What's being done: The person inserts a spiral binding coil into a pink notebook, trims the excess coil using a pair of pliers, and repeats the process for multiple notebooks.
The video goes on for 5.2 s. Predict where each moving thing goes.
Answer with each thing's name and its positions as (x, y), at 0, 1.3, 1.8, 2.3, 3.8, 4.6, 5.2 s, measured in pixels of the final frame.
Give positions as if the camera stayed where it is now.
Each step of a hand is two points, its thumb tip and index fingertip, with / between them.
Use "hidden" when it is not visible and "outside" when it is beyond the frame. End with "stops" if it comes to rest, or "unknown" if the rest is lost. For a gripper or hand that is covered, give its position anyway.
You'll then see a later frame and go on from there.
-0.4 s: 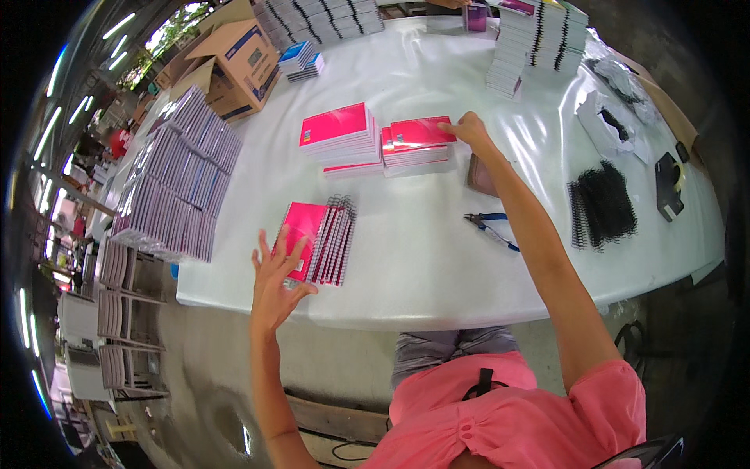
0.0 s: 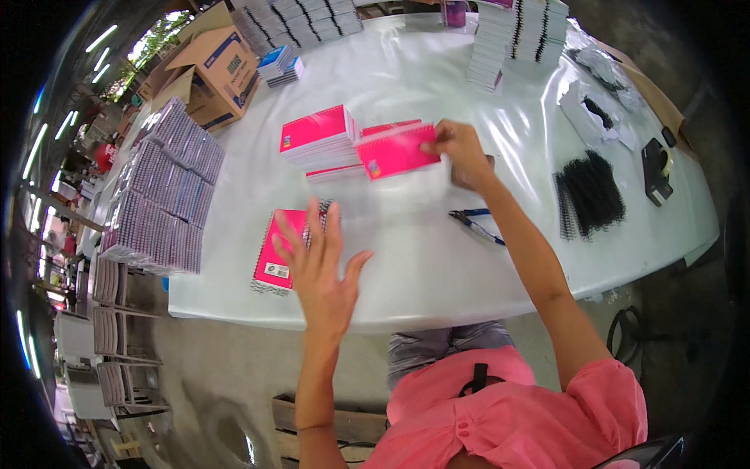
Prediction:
pink notebook: (398, 152) (427, 252) (426, 253) (419, 254) (416, 235) (416, 239) (418, 247)
black spiral binding coil: hidden (484, 229) (461, 239) (471, 246) (422, 224) (422, 228) (425, 240)
brown rubber pad: (465, 176) (465, 176) (465, 176) (470, 167) (422, 210) (413, 215) (480, 174)
left hand: (374, 253)/(340, 204) (439, 247)/(442, 214) (450, 248)/(451, 212) (442, 260)/(439, 219) (413, 242)/(372, 189) (407, 241)/(357, 197) (399, 248)/(394, 216)
right hand: (425, 151)/(434, 148) (461, 238)/(456, 228) (465, 240)/(462, 234) (473, 186)/(471, 171) (442, 204)/(425, 207) (420, 210)/(409, 214) (477, 189)/(477, 171)

